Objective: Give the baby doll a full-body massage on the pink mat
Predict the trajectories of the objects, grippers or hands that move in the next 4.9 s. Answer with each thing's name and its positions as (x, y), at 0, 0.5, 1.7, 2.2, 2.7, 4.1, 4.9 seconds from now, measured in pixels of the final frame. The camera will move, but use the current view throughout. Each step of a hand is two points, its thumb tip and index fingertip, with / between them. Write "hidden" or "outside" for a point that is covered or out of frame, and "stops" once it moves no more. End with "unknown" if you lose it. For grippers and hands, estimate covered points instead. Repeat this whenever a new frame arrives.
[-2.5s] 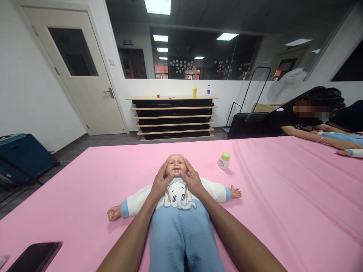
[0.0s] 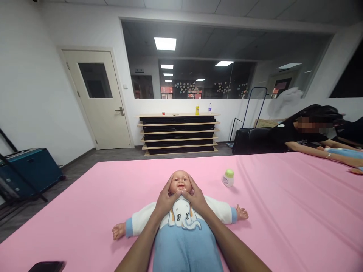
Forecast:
baby doll in blue and white elephant romper: (183, 228) (184, 228) (184, 229) (182, 228) (180, 229) (180, 233) (186, 236)
left hand: (180, 191)/(173, 176) (180, 191)/(173, 176) (179, 189)/(173, 175) (176, 186)/(172, 176) (178, 187)/(172, 176) (178, 188)/(170, 176) (175, 185)/(173, 176)
right hand: (184, 191)/(189, 174) (186, 188)/(190, 174) (185, 189)/(190, 174) (186, 188)/(189, 174) (185, 188)/(189, 174) (185, 188)/(189, 174) (189, 185)/(190, 175)

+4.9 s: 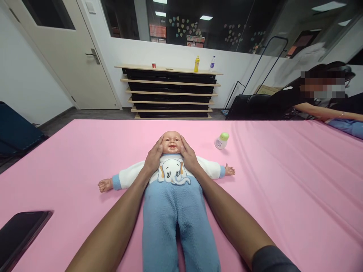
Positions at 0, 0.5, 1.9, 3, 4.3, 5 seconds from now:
right hand: (181, 147)/(182, 136) (178, 149)/(182, 136) (186, 151)/(185, 150) (224, 144)/(227, 128) outside/(171, 236) (168, 184)/(161, 168)

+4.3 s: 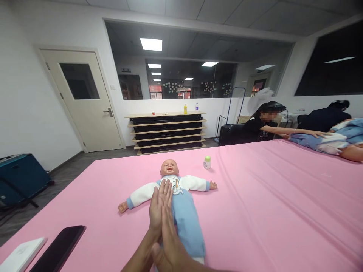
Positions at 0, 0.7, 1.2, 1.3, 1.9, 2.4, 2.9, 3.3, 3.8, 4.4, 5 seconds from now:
baby doll in blue and white elephant romper: (176, 202) (172, 196) (171, 196) (172, 195) (171, 194) (171, 194) (172, 195) stops
right hand: (155, 234)/(168, 198) (168, 193)/(163, 183) (175, 194)/(174, 180) (177, 194)/(176, 180) (175, 195)/(170, 188) (172, 200)/(169, 184) (173, 198)/(177, 181) (166, 207)/(162, 197) (169, 203)/(179, 181) (168, 206)/(165, 188) (170, 201)/(177, 182)

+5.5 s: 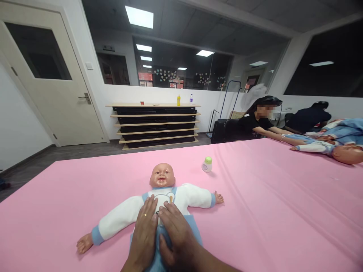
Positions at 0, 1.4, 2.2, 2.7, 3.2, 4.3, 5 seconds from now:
left hand: (154, 217)/(156, 199) (159, 221)/(160, 201) (153, 217)/(148, 198) (163, 233)/(169, 213) (154, 218)/(156, 199) (151, 217)/(151, 199) (166, 237)/(170, 215)
right hand: (165, 238)/(158, 212) (163, 230)/(162, 202) (159, 238)/(152, 213) (162, 225)/(174, 198) (160, 240)/(149, 224) (159, 242)/(150, 230) (168, 224)/(172, 199)

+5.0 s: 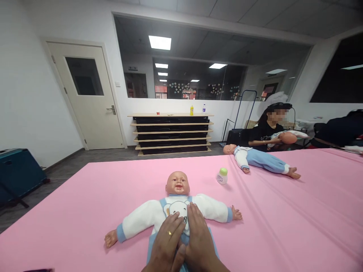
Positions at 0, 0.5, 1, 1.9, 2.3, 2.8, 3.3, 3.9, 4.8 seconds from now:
left hand: (183, 245)/(187, 223) (172, 223)/(173, 205) (178, 239)/(177, 216) (171, 233)/(169, 211) (186, 247)/(190, 227) (167, 224)/(167, 207) (182, 243)/(186, 225) (169, 225)/(169, 207) (171, 224)/(173, 208)
right hand: (183, 232)/(187, 207) (183, 243)/(174, 228) (178, 237)/(179, 208) (174, 244)/(166, 221) (179, 234)/(183, 208) (176, 246)/(169, 232) (178, 236)/(183, 208) (178, 245)/(171, 227) (178, 243)/(173, 226)

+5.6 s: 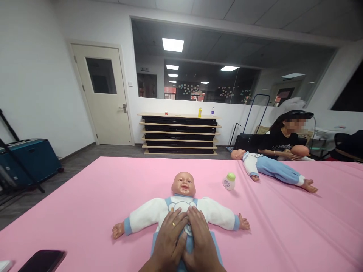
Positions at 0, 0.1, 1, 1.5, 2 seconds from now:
left hand: (185, 234)/(190, 217) (181, 228)/(187, 213) (181, 227)/(185, 210) (180, 240)/(187, 225) (177, 233)/(179, 213)
right hand: (187, 237)/(188, 213) (186, 240)/(184, 219) (187, 240)/(185, 222) (184, 241)/(188, 210) (180, 243)/(179, 218)

